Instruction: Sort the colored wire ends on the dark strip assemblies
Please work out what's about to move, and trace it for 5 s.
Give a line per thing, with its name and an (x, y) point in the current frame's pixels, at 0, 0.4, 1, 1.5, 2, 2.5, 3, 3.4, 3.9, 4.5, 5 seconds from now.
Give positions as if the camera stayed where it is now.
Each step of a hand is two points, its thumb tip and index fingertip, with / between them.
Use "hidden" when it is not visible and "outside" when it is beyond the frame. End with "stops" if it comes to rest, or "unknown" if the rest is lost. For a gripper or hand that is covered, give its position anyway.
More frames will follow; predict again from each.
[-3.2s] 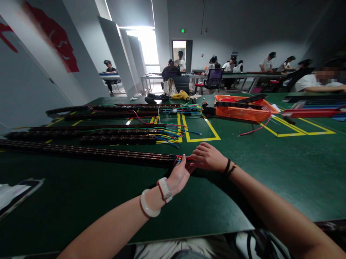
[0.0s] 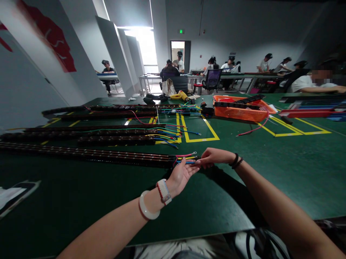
red wire end: (186, 155) (186, 155) (186, 155) (183, 156) (180, 157) (179, 158) (187, 158) (187, 157) (184, 152) (186, 155) (186, 155)
blue wire end: (190, 163) (189, 162) (186, 163) (182, 163) (178, 163) (177, 163) (178, 162) (188, 163) stops
left hand: (185, 157)/(196, 160) (184, 156)/(194, 158) (205, 169)/(208, 182) (206, 170)/(208, 181) (189, 157)/(195, 159) (187, 158)/(188, 159) (184, 156)/(192, 159) (184, 156)/(192, 158) (183, 156)/(194, 159) (183, 156)/(194, 157) (185, 158)/(195, 161)
right hand: (198, 162)/(204, 168) (195, 162)/(202, 169) (193, 162)/(205, 165) (185, 164)/(188, 160) (187, 161)/(191, 161) (188, 164)/(189, 164) (196, 164)/(199, 162) (194, 157)/(197, 158) (189, 149)/(190, 150) (197, 163)/(204, 164) (192, 155)/(198, 158)

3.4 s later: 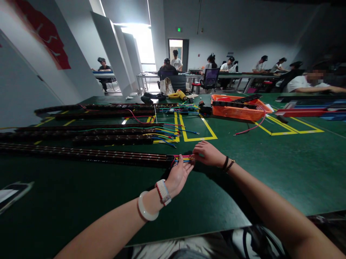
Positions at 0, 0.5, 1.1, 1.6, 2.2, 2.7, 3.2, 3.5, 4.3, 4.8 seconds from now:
blue wire end: (186, 162) (187, 162) (186, 161) (188, 163) (188, 162) (183, 162) (181, 162) (180, 162) (176, 162) (185, 161)
left hand: (182, 155)/(190, 157) (181, 155)/(192, 158) (181, 155)/(192, 156) (183, 157)/(192, 160) (182, 156)/(193, 159) (193, 161)/(200, 169) (201, 165)/(205, 175) (200, 166)/(206, 175) (185, 158)/(187, 157) (183, 154)/(193, 158)
right hand: (192, 157)/(195, 157) (187, 148)/(187, 149) (194, 162)/(202, 163) (189, 154)/(196, 157) (196, 163)/(202, 169) (191, 162)/(202, 168) (187, 161)/(187, 149) (183, 165)/(186, 159) (188, 161)/(186, 162) (193, 162)/(195, 159)

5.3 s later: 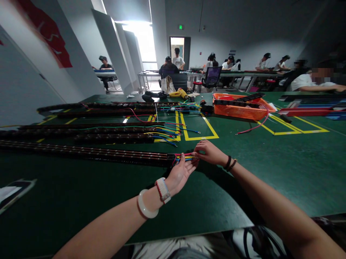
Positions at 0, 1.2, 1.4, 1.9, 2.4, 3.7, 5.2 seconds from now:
left hand: (183, 154)/(195, 158) (184, 154)/(196, 158) (185, 156)/(195, 160) (186, 156)/(195, 160) (185, 155)/(196, 158) (198, 164)/(203, 172) (184, 153)/(194, 156)
right hand: (193, 155)/(195, 157) (194, 157)/(201, 161) (192, 153)/(198, 157) (192, 153)/(201, 158) (194, 161)/(202, 167) (186, 161)/(188, 157) (193, 158)/(197, 159)

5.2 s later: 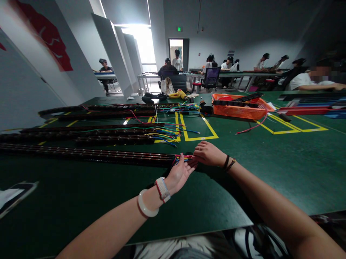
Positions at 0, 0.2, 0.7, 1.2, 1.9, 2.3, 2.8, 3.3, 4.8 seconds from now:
left hand: (184, 153)/(194, 157) (183, 154)/(195, 157) (184, 154)/(195, 158) (184, 154)/(195, 156) (186, 155)/(197, 161) (185, 155)/(195, 158) (185, 155)/(196, 157) (198, 164)/(204, 172) (193, 158)/(203, 165)
right hand: (193, 158)/(197, 159) (191, 152)/(194, 155) (188, 148)/(191, 152) (193, 161)/(201, 162) (190, 155)/(197, 157) (196, 158)/(205, 166) (194, 159)/(202, 166) (191, 161)/(201, 166) (187, 160)/(189, 160)

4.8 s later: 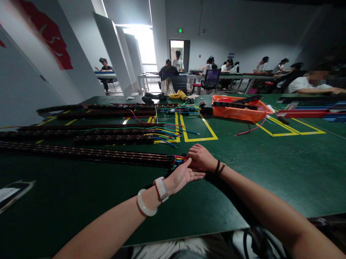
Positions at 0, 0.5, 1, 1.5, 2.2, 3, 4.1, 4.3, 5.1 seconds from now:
yellow wire end: (180, 159) (178, 159) (179, 159) (179, 159) (188, 160) (187, 157) stops
blue wire end: (179, 163) (176, 162) (177, 162) (185, 162) (188, 162) (189, 161) (188, 161) (184, 161) (184, 161)
left hand: (193, 159)/(202, 166) (185, 157)/(189, 158) (185, 155)/(192, 158) (184, 155)/(194, 159) (184, 155)/(195, 159) (185, 156)/(195, 160) (187, 157)/(197, 162) (196, 162)/(202, 173) (205, 168)/(205, 179)
right hand: (186, 161)/(189, 160) (187, 161)/(188, 162) (193, 162)/(196, 157) (193, 161)/(200, 161) (189, 151)/(192, 154) (193, 154)/(199, 159) (194, 160)/(201, 166) (193, 162)/(202, 166) (189, 153)/(191, 151)

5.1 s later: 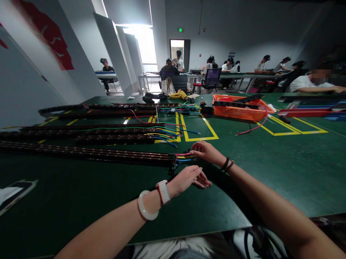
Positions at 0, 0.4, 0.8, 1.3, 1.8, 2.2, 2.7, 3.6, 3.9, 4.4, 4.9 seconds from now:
blue wire end: (184, 160) (181, 161) (181, 162) (180, 162) (179, 162) (176, 161) (176, 160) (186, 160) stops
left hand: (205, 168)/(206, 178) (205, 168)/(206, 178) (206, 167)/(206, 178) (203, 166)/(206, 178) (193, 159)/(202, 162) (185, 155)/(189, 156) (185, 155)/(189, 157) (183, 153)/(195, 157) stops
right hand: (190, 152)/(192, 150) (184, 164)/(188, 159) (184, 162)/(188, 161) (184, 164)/(188, 160) (188, 160)/(187, 158) (189, 158)/(187, 158) (188, 160)/(185, 157) (195, 157)/(197, 158) (191, 152)/(193, 155) (189, 147)/(191, 152) (195, 158)/(202, 162)

